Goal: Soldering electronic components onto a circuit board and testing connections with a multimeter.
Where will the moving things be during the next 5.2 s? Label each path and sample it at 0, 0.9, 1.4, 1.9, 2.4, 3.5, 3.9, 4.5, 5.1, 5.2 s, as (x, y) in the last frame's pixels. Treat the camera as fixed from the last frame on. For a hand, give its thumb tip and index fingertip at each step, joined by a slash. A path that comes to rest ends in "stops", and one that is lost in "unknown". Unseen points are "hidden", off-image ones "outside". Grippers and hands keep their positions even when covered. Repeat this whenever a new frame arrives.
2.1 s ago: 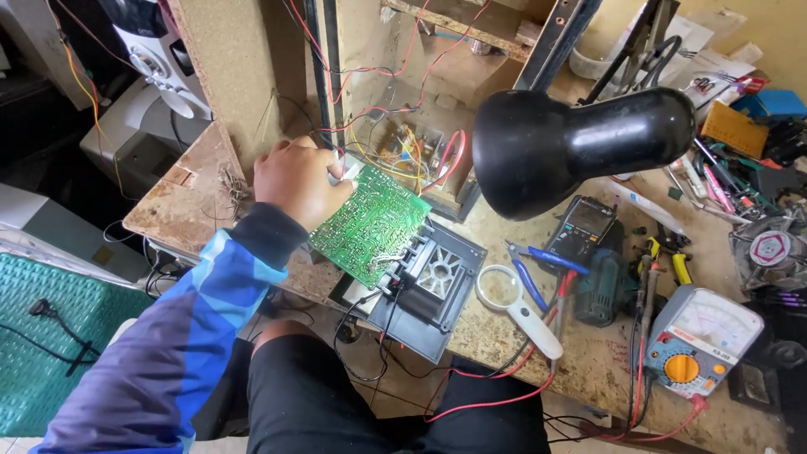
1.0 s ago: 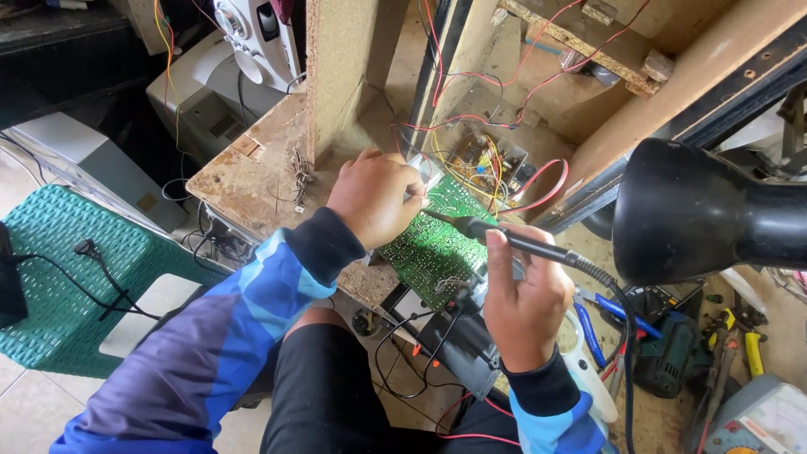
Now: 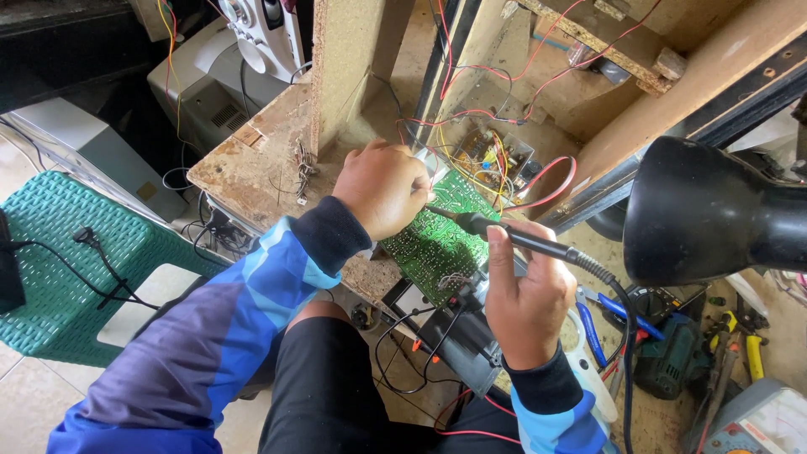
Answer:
black soldering iron: (520, 237) (514, 240) (537, 272) (596, 363) (604, 378) (599, 388) (597, 386) (598, 386) (544, 307) (525, 291)
thin red wire: (411, 121) (411, 121) (411, 121) (411, 121) (401, 125) (390, 119) stops
left hand: (420, 193)/(418, 201) (419, 191)/(416, 204) (414, 186)/(388, 201) (410, 183)/(379, 190) (395, 177)/(392, 185) (405, 216)/(397, 216) stops
right hand: (499, 231)/(502, 225) (488, 236)/(492, 223) (511, 273)/(520, 251) (574, 362)/(587, 331) (593, 380)/(594, 353) (602, 392)/(603, 374) (598, 390)/(599, 371) (598, 391)/(598, 371) (523, 306)/(528, 286) (507, 291)/(511, 274)

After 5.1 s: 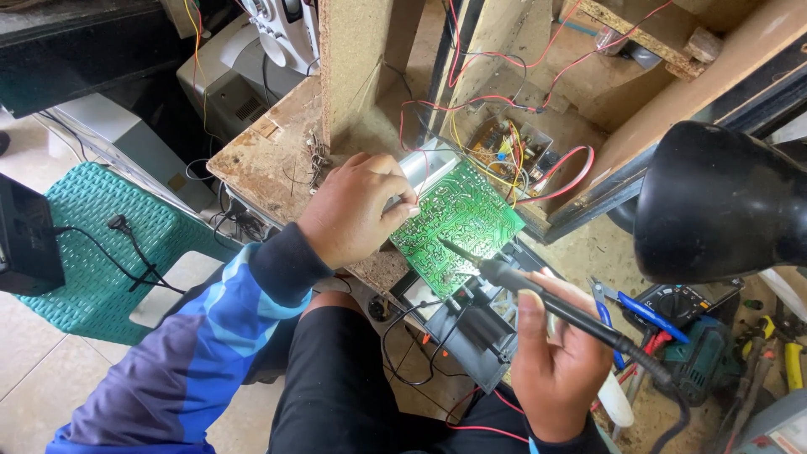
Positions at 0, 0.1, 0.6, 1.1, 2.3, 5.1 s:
black soldering iron: (552, 303) (533, 286) (506, 263) (506, 261) (507, 260) outside
left hand: (414, 208)/(406, 209) (414, 209)/(406, 208) (411, 209)/(407, 209) (413, 210)/(407, 211) (412, 209)/(406, 211) (267, 131)/(240, 125)
right hand: (529, 302)/(536, 281) (513, 285)/(519, 268) (487, 262)/(492, 250) (488, 259)/(494, 251) (490, 257)/(494, 252) outside

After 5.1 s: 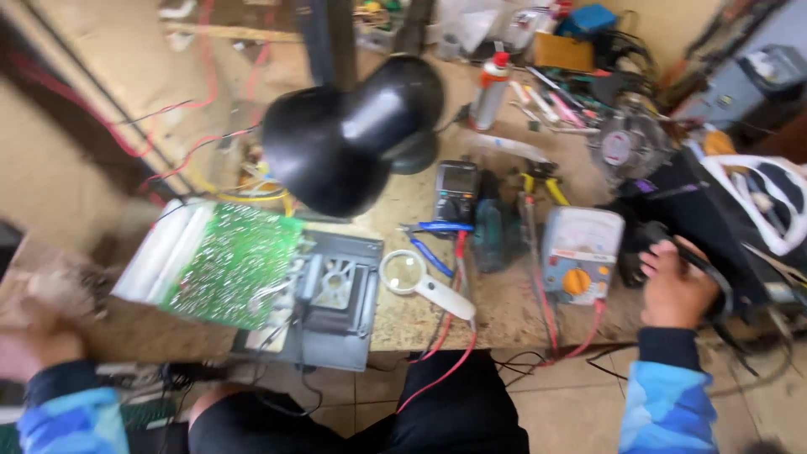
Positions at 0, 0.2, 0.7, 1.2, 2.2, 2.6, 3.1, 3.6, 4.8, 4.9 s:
black soldering iron: (675, 248) (657, 239) hidden hidden hidden hidden hidden hidden hidden hidden
left hand: (29, 289)/outside (16, 305)/outside (22, 304)/outside (24, 303)/(0, 319) (26, 300)/outside (23, 300)/(2, 320) (19, 301)/outside (23, 302)/(5, 320) stops
right hand: (671, 249)/(661, 246) (663, 259)/(662, 255) (318, 323)/(321, 306) (284, 314)/(289, 312) (286, 319)/(290, 312) (284, 319)/(291, 313) (282, 319)/(287, 312) (286, 318)/(291, 312) (275, 314)/(287, 311) (275, 314)/(287, 312)

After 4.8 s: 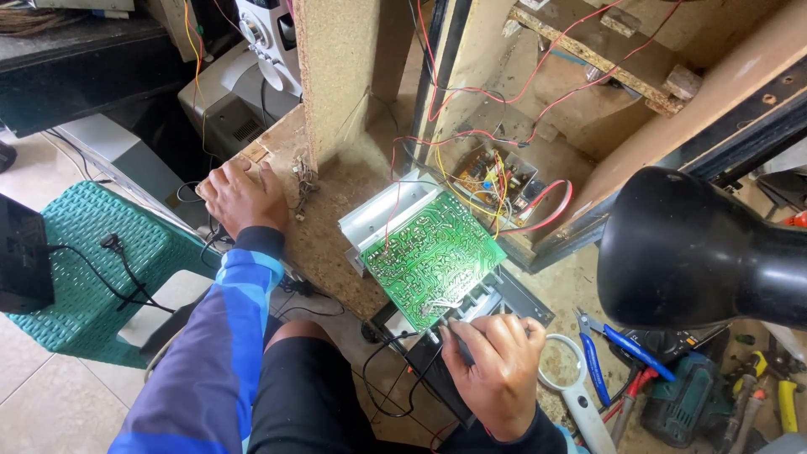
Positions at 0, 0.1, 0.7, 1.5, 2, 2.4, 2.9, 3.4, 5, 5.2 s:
left hand: (264, 165)/(247, 171) (264, 165)/(247, 171) (263, 165)/(247, 172) (262, 166)/(247, 170) (262, 166)/(247, 172) (263, 167)/(248, 172) (263, 167)/(247, 172) (265, 168)/(250, 172) (394, 225)/(386, 216) (393, 223)/(388, 221)

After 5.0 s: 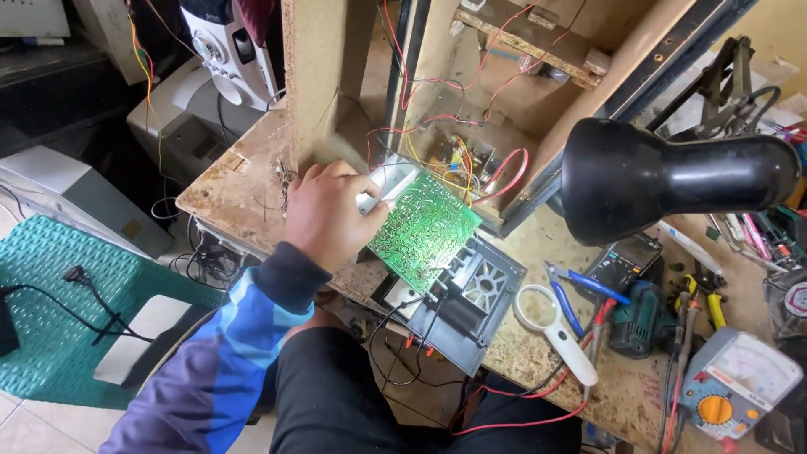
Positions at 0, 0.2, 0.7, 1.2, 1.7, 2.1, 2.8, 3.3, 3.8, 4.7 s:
black soldering iron: hidden hidden (513, 274) (477, 245) (471, 246) (471, 245) (471, 246) (508, 245) (490, 236) (484, 231)
left hand: (381, 205)/(372, 199) (379, 203)/(375, 202) (380, 218)/(374, 218) (380, 218)/(373, 217) (380, 219)/(373, 218) (381, 219)/(374, 219) (381, 216)/(375, 215) (400, 192)/(396, 192) (402, 196)/(398, 197) (402, 196)/(397, 199)

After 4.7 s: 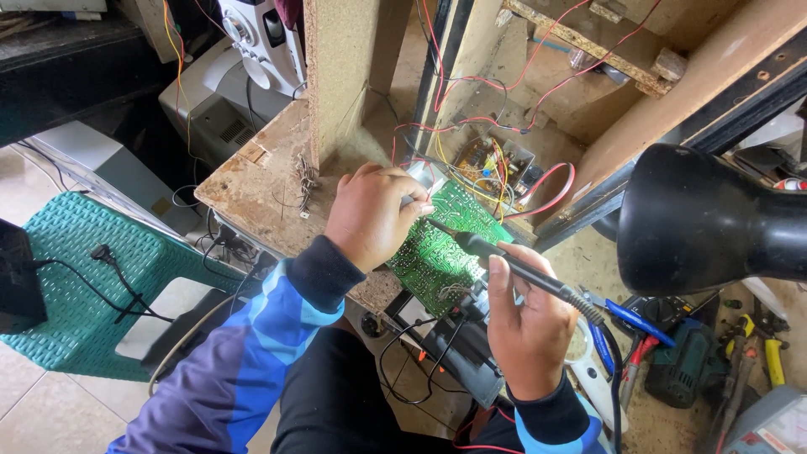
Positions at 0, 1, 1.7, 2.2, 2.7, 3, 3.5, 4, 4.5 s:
black soldering iron: (517, 266) (517, 266) outside outside outside outside hidden hidden hidden
left hand: (427, 205)/(421, 208) (427, 206)/(422, 208) (429, 205)/(431, 201) (380, 186)/(378, 170) (237, 294)/(239, 303) (289, 338)/(277, 333) (295, 347)/(278, 333) (279, 347)/(264, 339) (309, 346)/(292, 335)
right hand: (495, 264)/(501, 250) (494, 264)/(500, 252) outside outside outside outside (460, 319)/(470, 317) (457, 317)/(465, 318) (454, 318)/(464, 318)

